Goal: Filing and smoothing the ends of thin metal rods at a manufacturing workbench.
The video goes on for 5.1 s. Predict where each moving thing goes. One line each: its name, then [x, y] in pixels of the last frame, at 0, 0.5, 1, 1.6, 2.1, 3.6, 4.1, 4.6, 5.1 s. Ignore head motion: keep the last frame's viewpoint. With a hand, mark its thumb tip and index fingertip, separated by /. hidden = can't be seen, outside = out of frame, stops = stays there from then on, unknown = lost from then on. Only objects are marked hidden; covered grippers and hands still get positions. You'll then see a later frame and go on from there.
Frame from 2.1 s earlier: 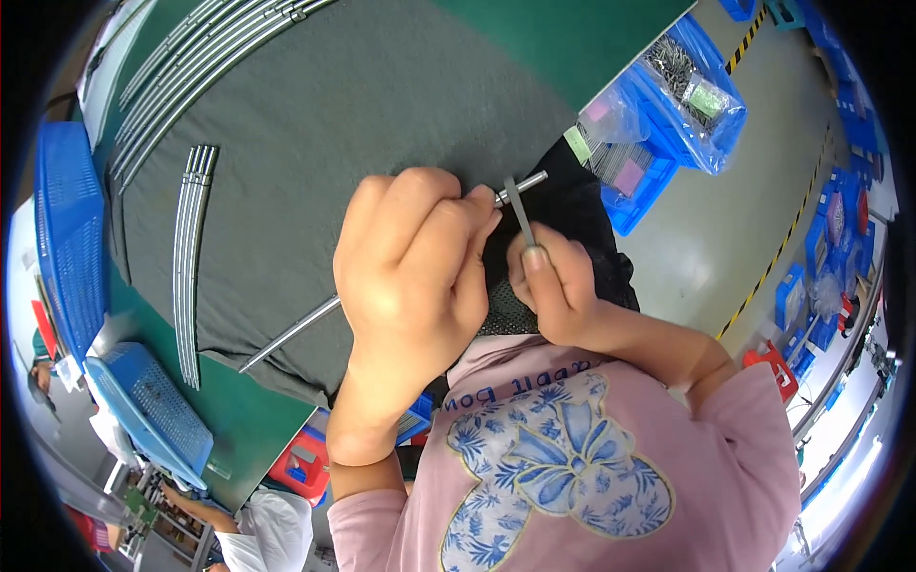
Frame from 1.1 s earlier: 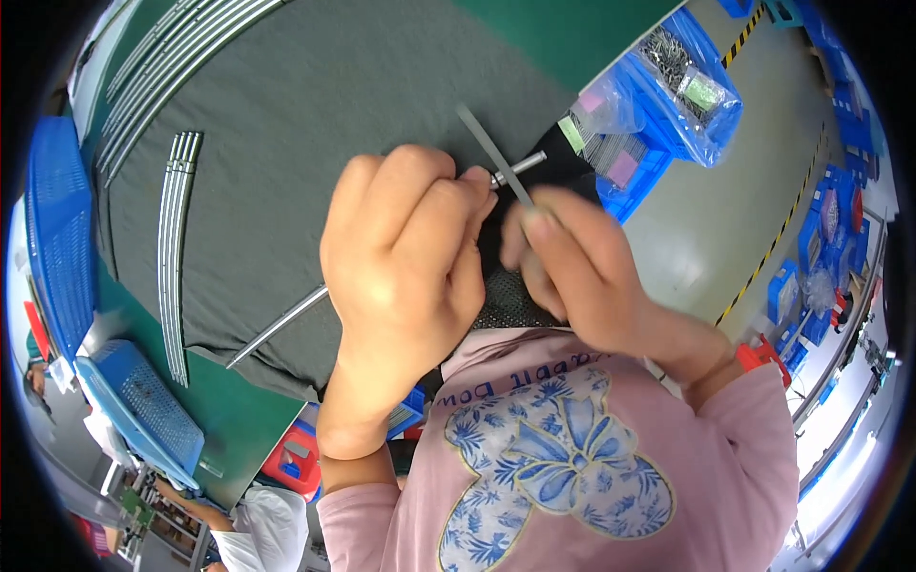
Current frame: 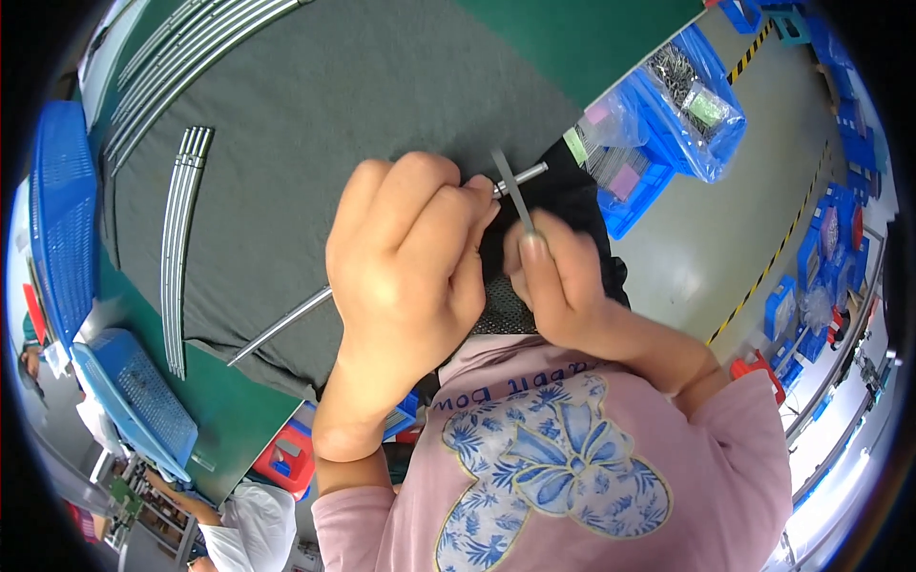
flat grey hand file: [514, 192] [513, 188] [499, 145] [492, 154] [586, 204] [508, 150] [490, 171] [479, 143] [470, 131]
right hand: [512, 238]/[503, 247] [529, 247]/[527, 284] [508, 229]/[499, 242] [509, 228]/[502, 243] [571, 240]/[558, 248] [540, 216]/[519, 244] [520, 222]/[507, 269] [523, 200]/[499, 251] [522, 203]/[502, 258]

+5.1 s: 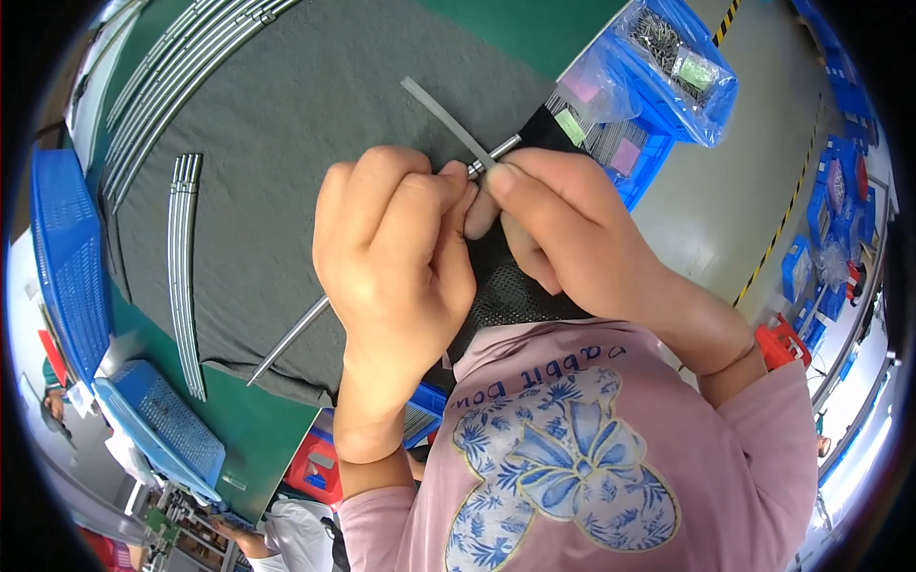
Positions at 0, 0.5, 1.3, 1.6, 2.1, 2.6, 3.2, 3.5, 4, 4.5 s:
thin steel rod with collar: [318, 307] [322, 307] [314, 314] [319, 311] [311, 299] [363, 270] [267, 440] [302, 361] [330, 312] [324, 316]
flat grey hand file: [449, 123] [487, 166] [594, 93] [505, 112] [575, 80] [514, 146] [489, 182] [579, 147] [509, 100] [512, 113]
left hand: [458, 189]/[453, 192] [456, 189]/[453, 191] [446, 193]/[440, 190] [446, 192]/[443, 190] [449, 181]/[443, 175] [339, 319]/[314, 319] [182, 529]/[167, 520] [209, 460]/[189, 439] [467, 210]/[464, 191] [455, 199]/[454, 181]
right hand: [510, 185]/[499, 244] [528, 206]/[510, 261] [537, 147]/[541, 151] [470, 154]/[503, 143] [561, 146]/[565, 132] [501, 213]/[503, 209] [478, 238]/[489, 250] [549, 195]/[538, 216] [509, 142]/[508, 188] [551, 158]/[539, 173]

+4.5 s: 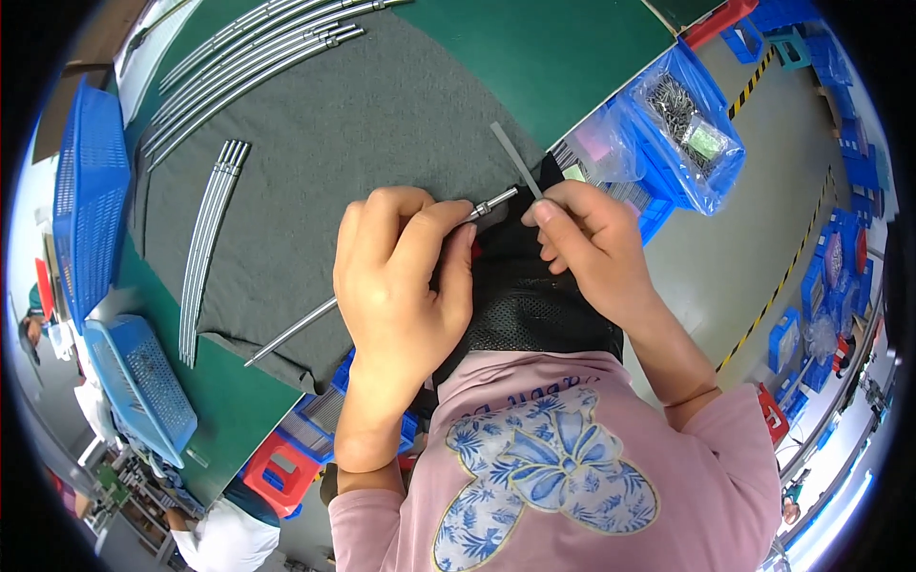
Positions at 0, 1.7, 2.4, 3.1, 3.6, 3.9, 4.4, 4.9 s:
thin steel rod with collar: [326, 306] [330, 305] [333, 303] [333, 303] [331, 307] [330, 308] [329, 306] [375, 292]
flat grey hand file: [518, 162] [487, 188] [503, 216] [519, 243] [491, 189] [486, 187] [505, 222] [509, 226]
left hand: [456, 228]/[457, 212] [468, 227]/[465, 223] [470, 225]/[465, 223] [472, 221]/[462, 225] [470, 224]/[463, 225] [470, 224]/[462, 227] [467, 226]/[459, 227] [521, 243]/[501, 234]
right hand: [545, 205]/[533, 218] [510, 260]/[505, 266] [516, 277]/[512, 278] [524, 282]/[521, 280] [506, 261]/[505, 257] [504, 259]/[500, 249] [513, 273]/[510, 271] [564, 241]/[561, 267]

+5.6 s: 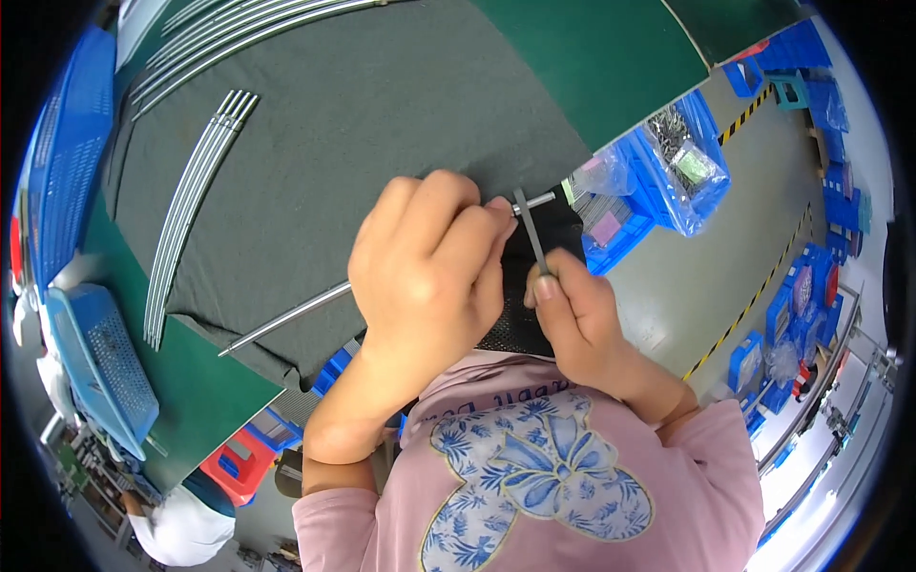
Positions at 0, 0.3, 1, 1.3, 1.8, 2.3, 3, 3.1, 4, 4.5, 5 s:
flat grey hand file: [532, 233] [527, 242] [490, 184] [487, 174] [516, 244] [600, 181] [646, 179] [630, 190] [501, 196] [514, 231] [536, 265]
dark grey cloth: [358, 143] [358, 143] [358, 143] [358, 143] [358, 143] [363, 136] [374, 133] stops
left hand: [492, 221]/[489, 223] [486, 220]/[485, 224] [481, 217]/[475, 224] [480, 215]/[476, 227] [481, 220]/[477, 226] [474, 219]/[472, 212] [483, 213]/[482, 212] [483, 212]/[483, 212] [479, 216]/[478, 219] stops
right hand: [532, 276]/[531, 283] [529, 280]/[527, 274] [499, 258]/[498, 242] [506, 251]/[502, 244] [528, 281]/[528, 284] [553, 198]/[554, 205] [567, 187]/[579, 200] [590, 223]/[577, 244] [527, 237]/[520, 299] [533, 259]/[521, 314] [559, 286]/[550, 323]

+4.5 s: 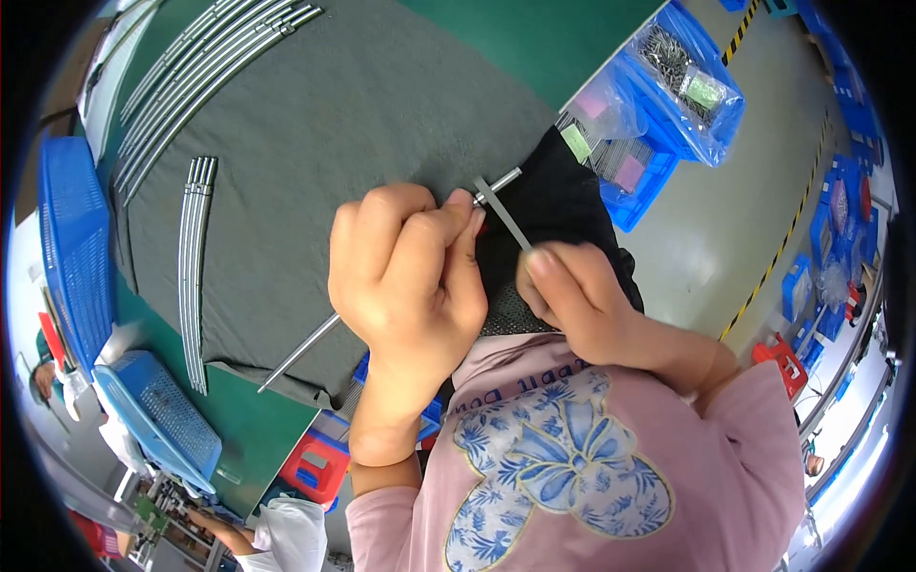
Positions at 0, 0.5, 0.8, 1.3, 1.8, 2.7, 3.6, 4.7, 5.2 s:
flat grey hand file: [504, 214] [543, 240] [598, 129] [606, 143] [615, 160] [513, 202] [470, 165] [483, 178] [484, 180]
left hand: [464, 212]/[458, 221] [459, 216]/[451, 219] [461, 212]/[451, 209] [456, 212]/[448, 213] [452, 216]/[450, 196] [455, 209]/[459, 192] [462, 209]/[461, 200] [460, 208]/[460, 205] unknown
right hand: [527, 241]/[532, 299] [570, 259]/[571, 298] [547, 152]/[548, 149] [483, 168]/[511, 165] [608, 196]/[577, 208] [534, 249]/[536, 261] [504, 235]/[511, 246] [498, 240]/[503, 250] [503, 235]/[513, 252]

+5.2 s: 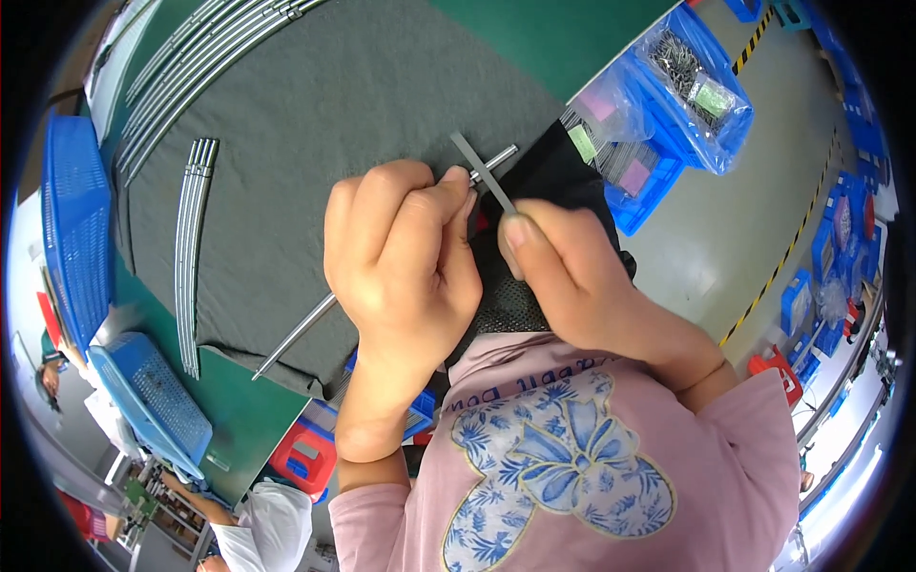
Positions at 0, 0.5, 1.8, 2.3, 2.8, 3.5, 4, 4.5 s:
flat grey hand file: [484, 173] [501, 195] [516, 214] [471, 154] [490, 181] [464, 151] [478, 177] [621, 136]
right hand: [501, 228]/[511, 247] [517, 244]/[525, 263] [522, 262]/[534, 276] [497, 228]/[510, 245] [508, 232]/[518, 255] [494, 223]/[504, 243] [500, 223]/[510, 247] [565, 164]/[560, 160]

